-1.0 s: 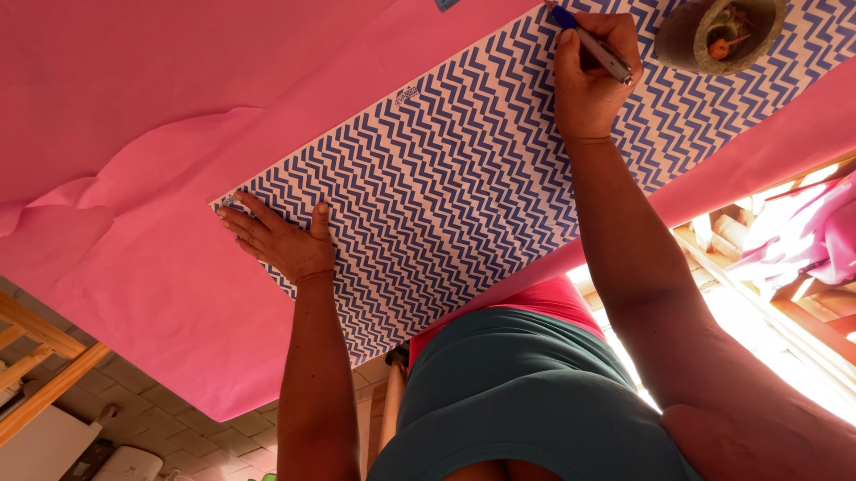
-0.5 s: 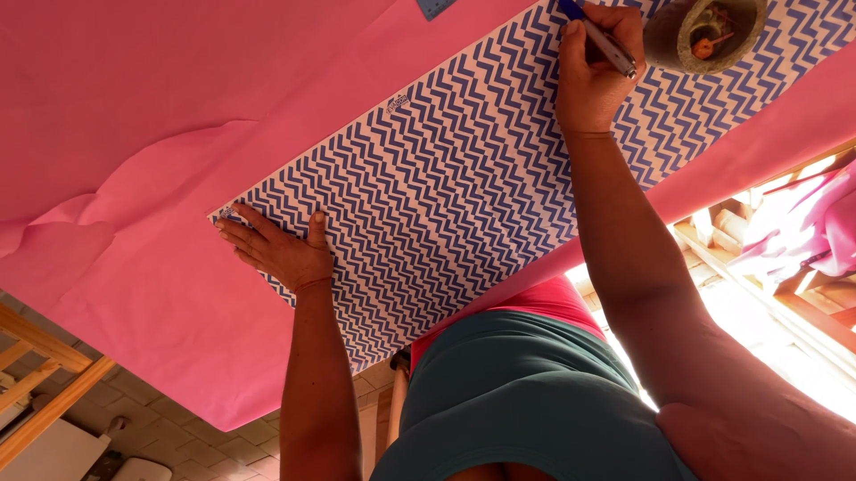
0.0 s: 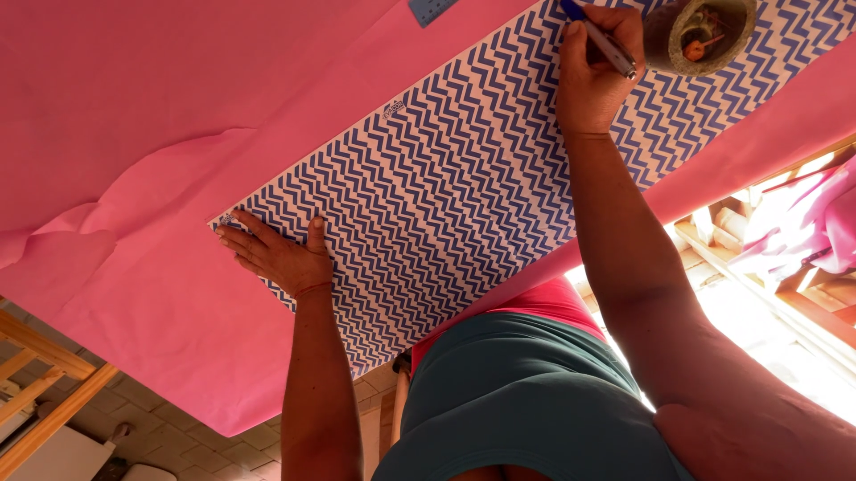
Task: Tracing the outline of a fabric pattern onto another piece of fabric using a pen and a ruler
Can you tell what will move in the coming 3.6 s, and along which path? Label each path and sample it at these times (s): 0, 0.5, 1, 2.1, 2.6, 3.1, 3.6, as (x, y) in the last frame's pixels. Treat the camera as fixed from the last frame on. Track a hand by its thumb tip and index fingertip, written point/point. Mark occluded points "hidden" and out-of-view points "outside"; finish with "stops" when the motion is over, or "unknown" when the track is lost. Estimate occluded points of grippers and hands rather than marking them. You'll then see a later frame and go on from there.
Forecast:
blue and silver pen: (599, 37) (609, 33) (620, 31) hidden (729, 11) outside outside
round gray-green stone bowl: (700, 33) (700, 33) (700, 33) hidden (682, 15) hidden hidden
blue and white zigzag fabric pattern: (487, 183) (487, 183) (487, 183) (487, 183) (487, 183) (491, 167) (470, 172)
left hand: (316, 219)/(233, 215) (315, 221)/(233, 216) (315, 221)/(232, 217) (312, 223)/(225, 221) (303, 263)/(234, 273) (308, 270)/(259, 280) (278, 308)/(281, 316)
right hand: (580, 21)/(586, 18) (589, 15)/(596, 12) (603, 9)/(606, 1) unknown

